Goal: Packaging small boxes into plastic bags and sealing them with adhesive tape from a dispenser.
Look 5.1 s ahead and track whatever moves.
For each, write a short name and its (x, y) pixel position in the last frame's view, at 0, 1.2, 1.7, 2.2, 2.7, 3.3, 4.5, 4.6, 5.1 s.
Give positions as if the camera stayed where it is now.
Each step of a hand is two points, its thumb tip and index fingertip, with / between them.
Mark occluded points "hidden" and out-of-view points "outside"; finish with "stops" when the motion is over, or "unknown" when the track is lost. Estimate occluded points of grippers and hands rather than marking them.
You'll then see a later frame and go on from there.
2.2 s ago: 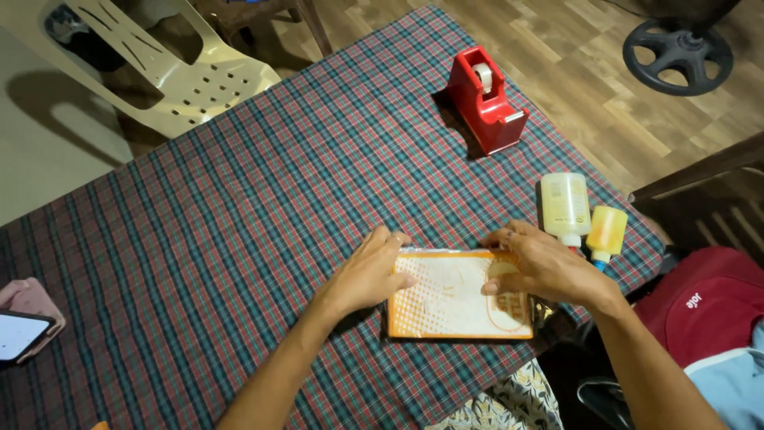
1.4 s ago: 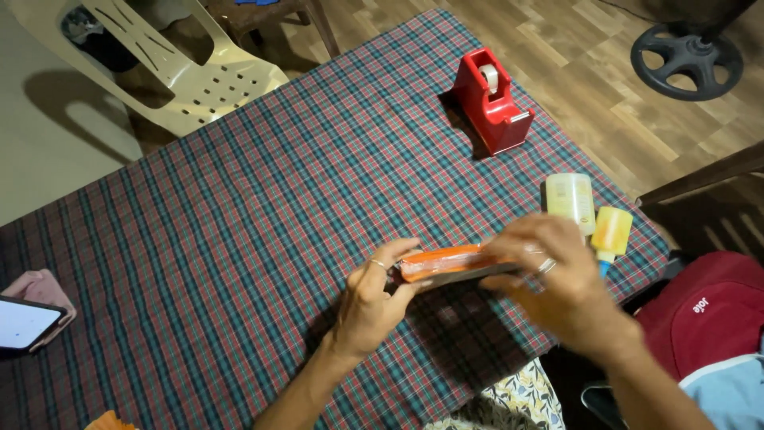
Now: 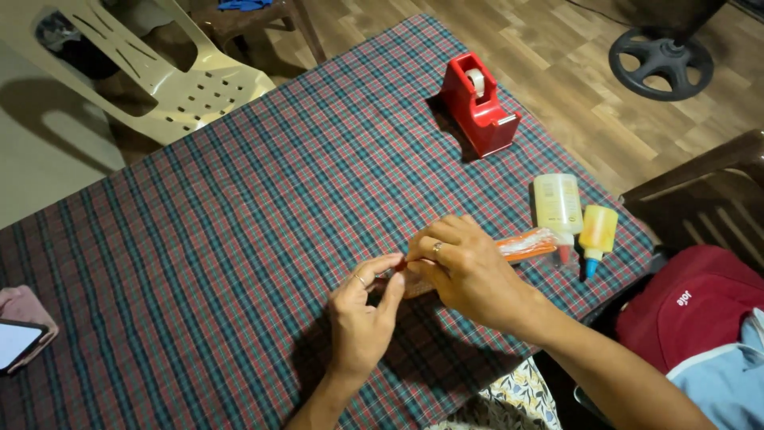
orange and white flat boxes in clear plastic bag: (477, 260) (484, 271) (491, 277) (493, 274) (487, 267) (488, 267) (485, 275) stops
left hand: (401, 276)/(401, 260) (420, 292)/(408, 270) (410, 286)/(410, 293) (421, 295)/(412, 282) (418, 283)/(415, 279) (419, 286)/(412, 276) (426, 308)/(415, 297) stops
right hand: (409, 262)/(412, 265) (417, 292)/(414, 269) (417, 291)/(429, 287) (419, 270)/(435, 281) (431, 277)/(434, 269) (421, 264)/(430, 265) (504, 105)/(509, 112) (511, 102)/(513, 113) (523, 128)/(518, 126)

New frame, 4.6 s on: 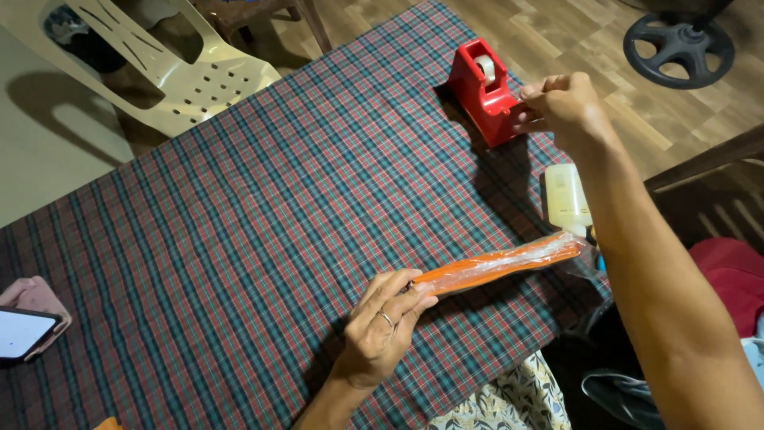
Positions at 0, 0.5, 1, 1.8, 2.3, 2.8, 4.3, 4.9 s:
orange and white flat boxes in clear plastic bag: (495, 265) (495, 264) (495, 264) (463, 276) (472, 275) (478, 274) (514, 297) (475, 283)
left hand: (435, 300)/(424, 289) (436, 299)/(426, 288) (436, 299)/(427, 286) (422, 303)/(409, 294) (424, 300)/(412, 284) (433, 308)/(422, 297) (451, 323)/(456, 303) (397, 243)/(408, 235)
right hand: (522, 88)/(524, 100) (535, 116)/(530, 114) (522, 131)/(523, 136) (461, 293)/(453, 283) (439, 305)/(435, 293) (445, 306)/(443, 292) (458, 285)/(459, 281) (512, 250)/(503, 243)

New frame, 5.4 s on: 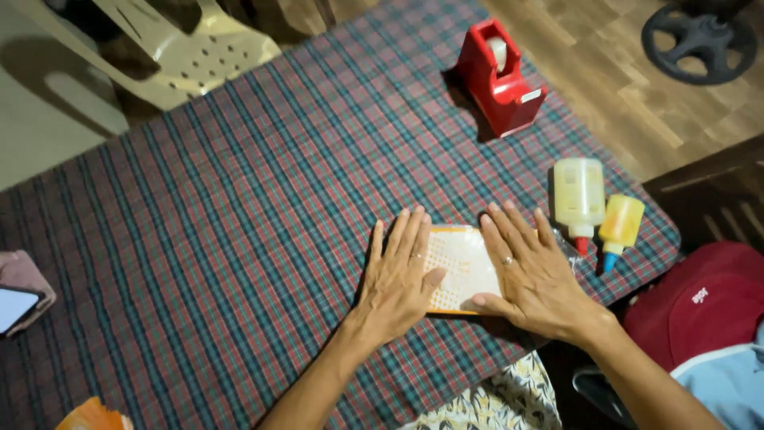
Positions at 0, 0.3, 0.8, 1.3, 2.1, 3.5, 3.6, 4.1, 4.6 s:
orange and white flat boxes in clear plastic bag: (468, 270) (471, 271) (480, 273) (477, 285) (550, 241) (569, 255) (566, 255) (559, 256) (555, 262)
left hand: (445, 271)/(428, 221) (446, 271)/(429, 219) (478, 255)/(460, 205) (556, 260)/(514, 248) (522, 233)/(515, 192) (574, 228)/(570, 208) (572, 223)/(567, 211) (558, 225)/(552, 194) (551, 219)/(535, 226)
right hand: (468, 304)/(480, 223) (466, 316)/(481, 222) (578, 276)/(597, 257) (527, 322)/(558, 301) (592, 236)/(599, 210) (587, 215)/(614, 224) (592, 212)/(608, 225) (583, 218)/(602, 225) (573, 208)/(599, 215)

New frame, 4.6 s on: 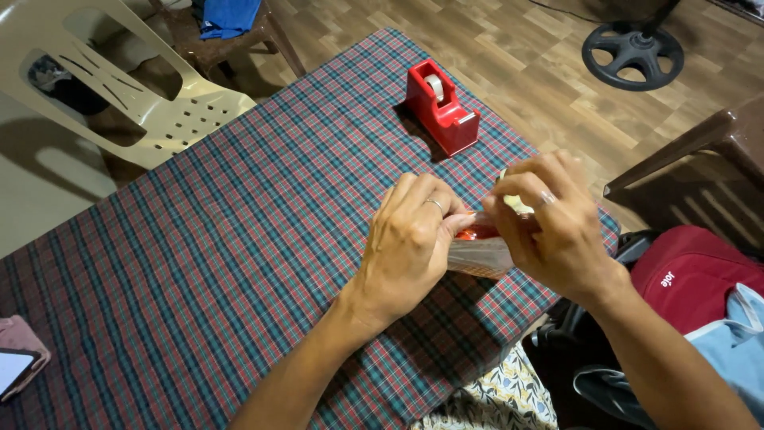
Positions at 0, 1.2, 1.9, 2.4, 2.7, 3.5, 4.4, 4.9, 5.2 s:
orange and white flat boxes in clear plastic bag: (477, 247) (465, 244) (463, 254) (458, 263) (454, 269) (465, 275) (466, 261) (474, 252) (474, 255)
left hand: (469, 213)/(457, 220) (448, 218)/(444, 215) (445, 219)/(440, 221) (448, 242)/(441, 219) (447, 243)/(440, 229) (456, 238)/(446, 238) (459, 236)/(445, 204) (460, 244)/(456, 229) (463, 252)/(459, 235)
right hand: (484, 201)/(504, 204) (468, 209)/(473, 216) (470, 202)/(475, 220) (459, 210)/(458, 217) (461, 210)/(462, 218) (482, 211)/(503, 230) (480, 236)/(476, 237) (475, 222)/(469, 217) (476, 230)/(468, 224)

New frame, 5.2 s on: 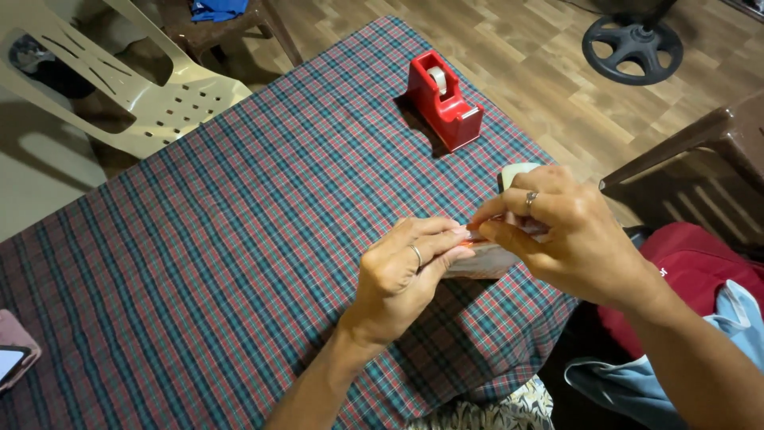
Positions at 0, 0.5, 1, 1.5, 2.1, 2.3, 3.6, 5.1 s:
orange and white flat boxes in clear plastic bag: (480, 254) (484, 248) (486, 255) (492, 262) (491, 256) (492, 257) (524, 255) (525, 242)
left hand: (469, 252)/(466, 235) (464, 245)/(462, 227) (470, 255)/(466, 241) (495, 252)/(491, 246) (490, 238)/(495, 232) (491, 236)/(497, 229) (525, 267)/(517, 249) (529, 258)/(522, 244)
right hand: (482, 229)/(474, 222) (515, 225)/(510, 213) (517, 236)/(505, 232) (509, 246)/(520, 235) (526, 237)/(522, 225) (528, 246)/(524, 230) (501, 112)/(494, 121) (477, 137)/(485, 138)

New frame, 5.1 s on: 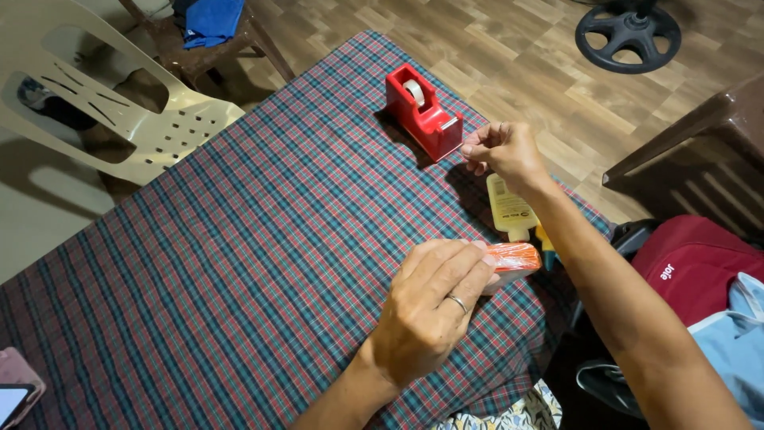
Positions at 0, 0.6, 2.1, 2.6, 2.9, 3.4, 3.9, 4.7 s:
orange and white flat boxes in clear plastic bag: (497, 264) (498, 266) (503, 285) (503, 287) (481, 278) (458, 285) (459, 300) (479, 284)
left hand: (503, 280)/(494, 266) (486, 272)/(493, 261) (491, 281)/(499, 286) (495, 275)/(501, 267) (453, 274)/(454, 236) (444, 274)/(436, 249) (447, 299)/(443, 281) (451, 304)/(444, 287)
right hand: (460, 148)/(469, 148) (540, 121)/(536, 126) (518, 251)/(525, 257) (525, 237)/(520, 231) (514, 279)/(511, 246) (454, 278)/(453, 253) (456, 270)/(467, 281) (442, 112)/(449, 124)

